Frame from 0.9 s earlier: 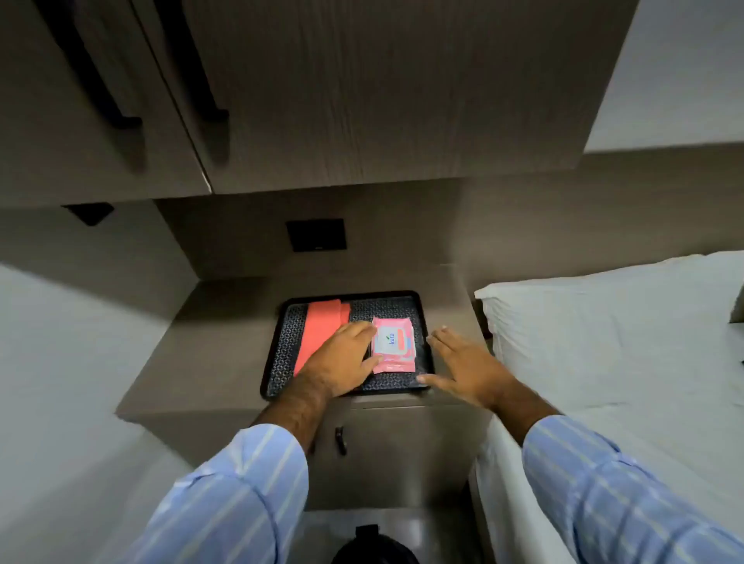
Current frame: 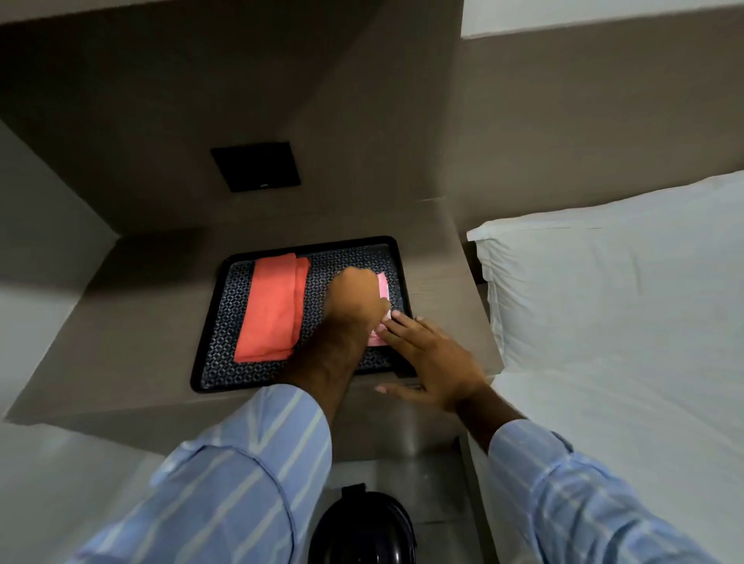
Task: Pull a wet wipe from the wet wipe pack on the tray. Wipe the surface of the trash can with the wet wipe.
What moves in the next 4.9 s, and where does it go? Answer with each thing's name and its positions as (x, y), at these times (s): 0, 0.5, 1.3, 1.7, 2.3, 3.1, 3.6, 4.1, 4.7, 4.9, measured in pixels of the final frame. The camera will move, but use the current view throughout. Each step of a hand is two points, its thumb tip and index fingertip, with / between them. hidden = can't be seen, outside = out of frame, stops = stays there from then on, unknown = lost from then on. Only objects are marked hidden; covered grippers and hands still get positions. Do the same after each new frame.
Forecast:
white wet wipe: hidden hidden (370, 281) (378, 300) (377, 318) (408, 551) outside outside (395, 545) (385, 552)
black pedal trash can: (362, 530) (362, 530) (362, 530) (362, 530) (362, 530) (362, 530) (362, 530) outside outside outside
pink wet wipe pack: (379, 307) (363, 309) (365, 311) (366, 311) (363, 308) hidden hidden hidden hidden hidden
left hand: (380, 295)/(361, 293) (322, 282)/(325, 274) (362, 277)/(356, 277) (367, 290)/(362, 294) (362, 313)/(366, 316) (412, 537)/(409, 533) (405, 535)/(402, 532) (406, 516)/(396, 519) (370, 536)/(364, 544) (367, 525)/(363, 533)
right hand: (378, 381)/(380, 324) (379, 388)/(381, 324) (379, 388)/(381, 323) (378, 389)/(381, 323) (406, 333)/(408, 306) (418, 540)/(417, 551) outside/(432, 559) outside (399, 546)/(390, 550) outside/(387, 553)

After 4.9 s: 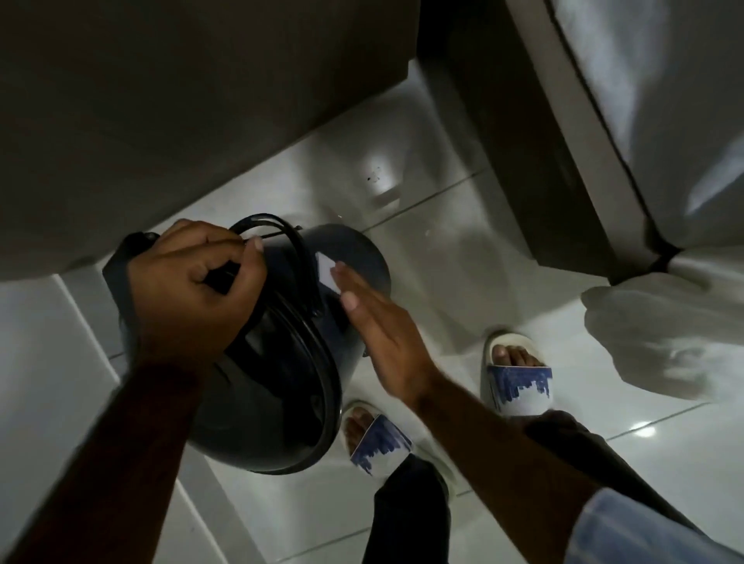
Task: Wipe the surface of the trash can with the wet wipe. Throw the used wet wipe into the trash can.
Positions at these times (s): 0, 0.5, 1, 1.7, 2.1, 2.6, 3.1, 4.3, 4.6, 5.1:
white wet wipe: (328, 272) (337, 265) (321, 286) (311, 318) (339, 289) (364, 261) (359, 302) (461, 279) (395, 303) outside
black pedal trash can: (270, 349) (276, 353) (257, 362) (250, 380) (257, 378) (251, 383) (233, 371) (293, 342) (217, 432) (217, 432)
left hand: (242, 235)/(249, 259) (227, 228)/(243, 249) (204, 225)/(224, 244) (212, 236)/(229, 254) (223, 227)/(241, 249) (233, 237)/(250, 258) (224, 225)/(241, 246) (396, 205)/(380, 210) (402, 301)/(391, 281) outside
right hand: (345, 297)/(338, 270) (344, 295)/(343, 266) (334, 325)/(332, 282) (335, 367)/(321, 316) (370, 279)/(365, 279) (361, 268)/(354, 264) (354, 330)/(357, 304) (466, 277)/(457, 266) (405, 303)/(389, 285) (284, 490)/(233, 473)

